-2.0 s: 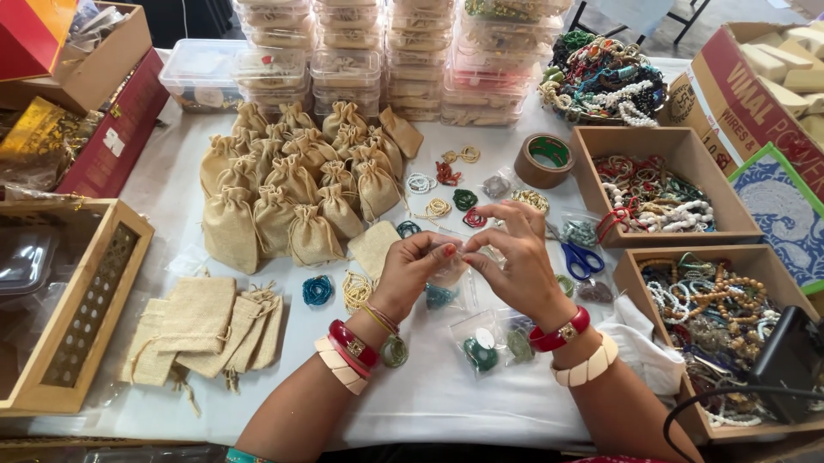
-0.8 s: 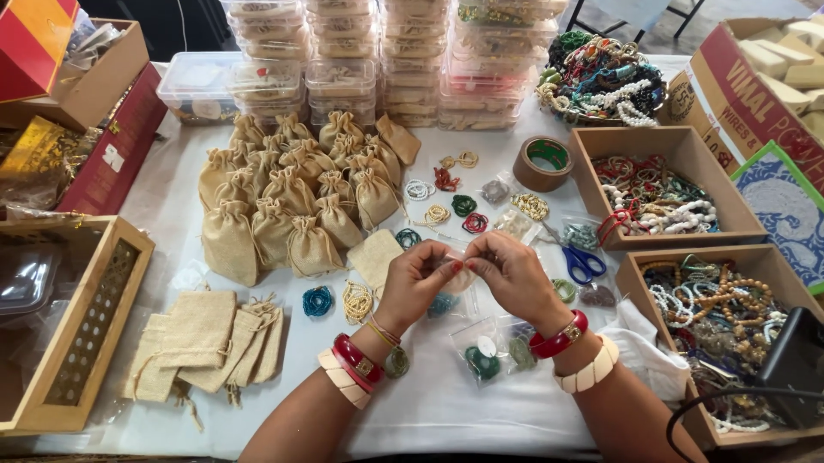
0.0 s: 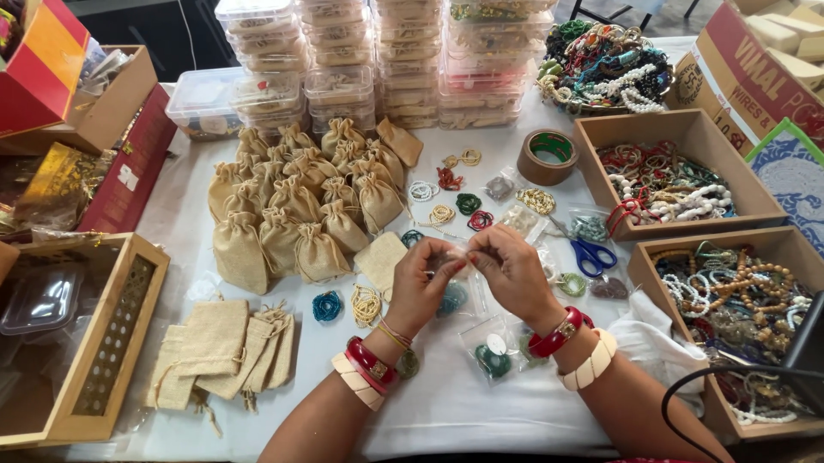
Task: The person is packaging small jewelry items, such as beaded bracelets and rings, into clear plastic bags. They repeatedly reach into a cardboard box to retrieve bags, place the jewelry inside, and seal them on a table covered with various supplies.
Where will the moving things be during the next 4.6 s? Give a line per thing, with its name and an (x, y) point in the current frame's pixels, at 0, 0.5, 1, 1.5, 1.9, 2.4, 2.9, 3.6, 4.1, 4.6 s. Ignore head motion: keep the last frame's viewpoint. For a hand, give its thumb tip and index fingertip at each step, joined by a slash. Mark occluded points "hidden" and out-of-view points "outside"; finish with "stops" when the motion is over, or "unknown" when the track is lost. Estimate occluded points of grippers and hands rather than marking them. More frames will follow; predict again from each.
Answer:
clear bag with pale pink bracelet: (462, 264) (471, 253) (461, 251) (471, 269) (466, 265) (500, 247) stops
left hand: (460, 263)/(452, 252) (458, 268)/(453, 256) (454, 262)/(455, 256) (458, 264)/(463, 259) (448, 250)/(453, 246) (387, 222)/(390, 221) (281, 320)/(272, 321) (29, 365)/(9, 376) (53, 388)/(40, 382) (50, 374)/(40, 371)
right hand: (472, 254)/(476, 250) (482, 239)/(483, 236) (477, 246)/(482, 242) (479, 246)/(479, 245) (482, 259)/(477, 242) (505, 240)/(504, 227) (455, 224)/(450, 206) (521, 200)/(513, 198) (520, 211)/(515, 218) (520, 214)/(514, 217)

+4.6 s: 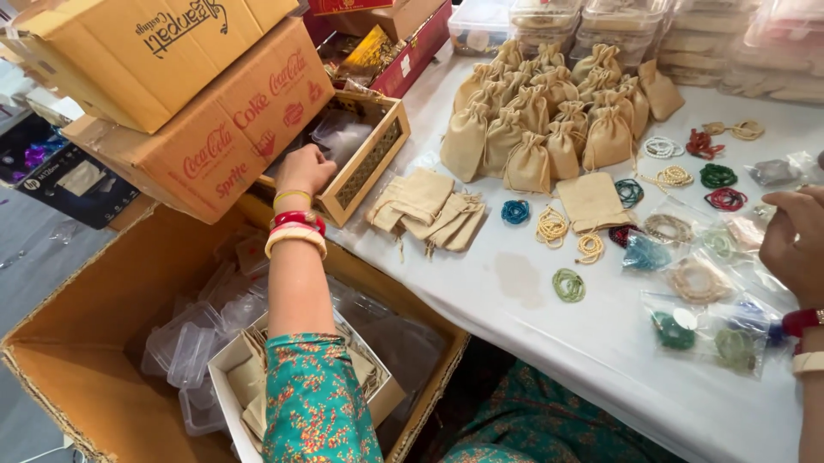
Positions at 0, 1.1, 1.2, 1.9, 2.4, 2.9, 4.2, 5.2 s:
small clear zip bag: hidden (324, 111) (343, 104) (672, 194) (663, 208) (666, 202) (651, 210) (636, 191)
left hand: (328, 172)/(324, 170) (323, 110)/(314, 109) (340, 98)/(335, 102) (680, 188)/(631, 198) (644, 201)/(651, 205) (657, 213)/(662, 203) (654, 234)/(668, 193) (630, 206)/(641, 165)
right hand: (787, 211)/(775, 211) (767, 206)/(754, 208) (762, 202)/(750, 205) (677, 215)/(705, 185) (692, 204)/(704, 189) (664, 215)/(678, 198) (677, 231)/(670, 198) (590, 303)/(549, 280)

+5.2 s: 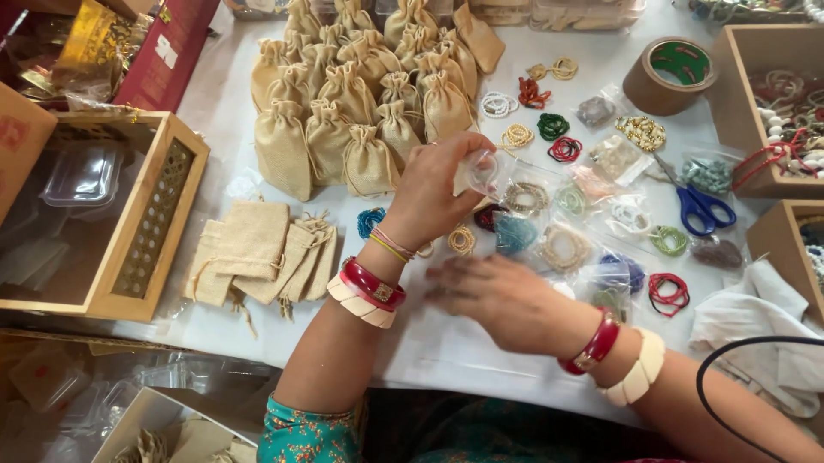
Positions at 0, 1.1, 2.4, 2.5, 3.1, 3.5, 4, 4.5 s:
small clear zip bag: (487, 174) (506, 218) (515, 208) (523, 208) (524, 195) (512, 195) (534, 195) (538, 188)
light green beaded bracelet: hidden (508, 214) (517, 214) (523, 215) (515, 207) (509, 201) (533, 203) (528, 196)
left hand: (486, 190)/(484, 146) (515, 236)/(534, 201) (512, 185)/(522, 181) (510, 185)/(514, 181) (529, 201)/(515, 190) (533, 212)/(515, 194) (535, 213)/(534, 197) (526, 214)/(534, 194)
right hand: (480, 307)/(434, 299) (528, 215)/(518, 203) (541, 185)/(550, 167) (546, 182)/(555, 176) (532, 191)/(536, 180) (534, 180)/(539, 175) (562, 163)/(561, 160) (572, 167)/(574, 142)

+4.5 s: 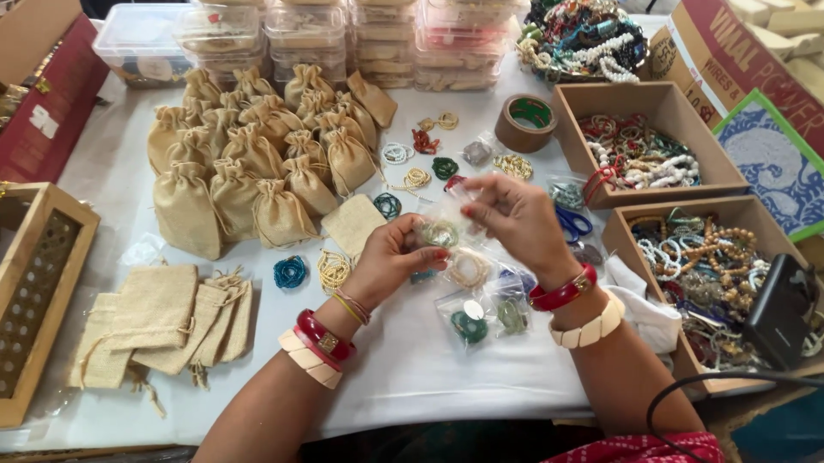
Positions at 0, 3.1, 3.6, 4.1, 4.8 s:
small clear zip bag: (444, 226) (420, 276) stops
light green beaded bracelet: (438, 234) (419, 279) stops
small clear zip bag: hidden (11, 205) (401, 202) (408, 216) (409, 216)
left hand: (439, 251)/(443, 234) outside (393, 203)/(394, 196) (392, 210)/(388, 209) (390, 215)/(394, 204)
right hand: (468, 207)/(466, 188) (502, 147)/(504, 150) (407, 211)/(413, 199) (425, 202)/(425, 194) (430, 186)/(418, 198)

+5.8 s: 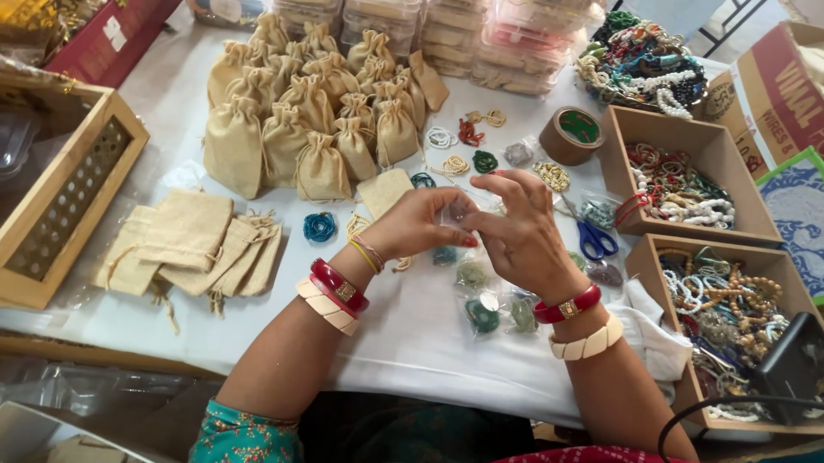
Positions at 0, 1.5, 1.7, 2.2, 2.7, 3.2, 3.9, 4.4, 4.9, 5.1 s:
small clear zip bag: (456, 215) (460, 225) (458, 224) (462, 228) (459, 231) (462, 233) (459, 235) (459, 236) (460, 227) (470, 220)
cream beaded bracelet: (402, 264) (480, 208) (471, 222) (466, 222) (462, 223) (466, 226) (460, 229) (459, 232) (463, 221) (470, 219)
left hand: (473, 243)/(473, 218) (468, 255)/(469, 222) (476, 253)/(472, 222) (480, 256)/(486, 231) (477, 248)/(492, 222) (479, 258)/(499, 220) (479, 254)/(500, 215) (478, 259)/(501, 214) (477, 248)/(494, 187) (474, 250)/(484, 176)
right hand: (483, 229)/(466, 224) (483, 215)/(486, 198) (472, 225)/(477, 207) (474, 225)/(483, 215) (483, 237)/(475, 221) (488, 247)/(485, 234) (465, 259)/(464, 235) (478, 255)/(464, 239) (477, 247)/(473, 226) (495, 222)/(499, 214)

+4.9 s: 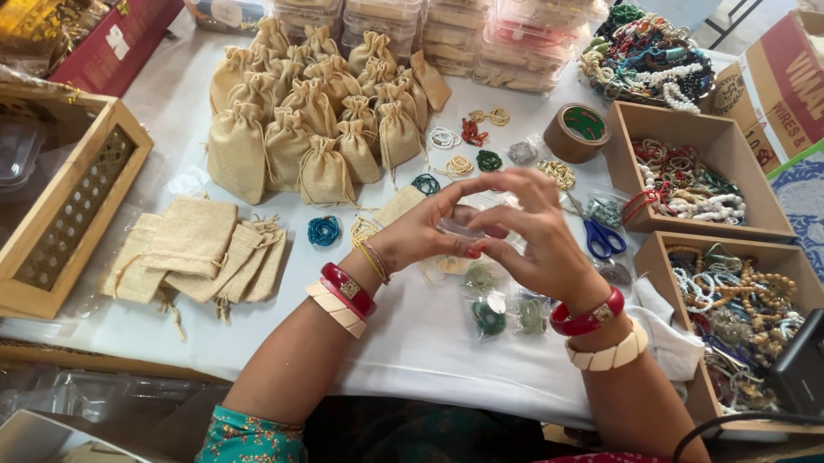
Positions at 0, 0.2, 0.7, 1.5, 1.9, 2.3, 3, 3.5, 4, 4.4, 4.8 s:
small clear zip bag: (461, 229) (471, 221) (481, 226) (480, 230) (474, 223) (473, 222) (467, 220) (466, 232) (478, 228) (480, 231) (460, 252)
cream beaded bracelet: (463, 223) (471, 221) (482, 232) (479, 234) (472, 231) (471, 228) (468, 228) (463, 238) (478, 234) (479, 238) (453, 256)
left hand: (479, 250)/(495, 187) (475, 251)/(484, 176) (466, 209)/(472, 201) (457, 214)/(464, 213) (457, 199)/(456, 185) (464, 211)/(465, 182) (444, 194)/(453, 192) (455, 205)/(453, 204) (470, 223)/(465, 207) (464, 232)/(461, 222) (446, 235)/(444, 234)
right hand: (478, 249)/(474, 228) (495, 223)/(499, 215) (498, 213)/(498, 200) (492, 213)/(491, 209) (499, 204)/(500, 196) (486, 214)/(493, 201) (492, 213)/(491, 195) (489, 218)/(495, 215) (490, 210)/(496, 208) (486, 216)/(493, 213) (530, 186)/(526, 181)

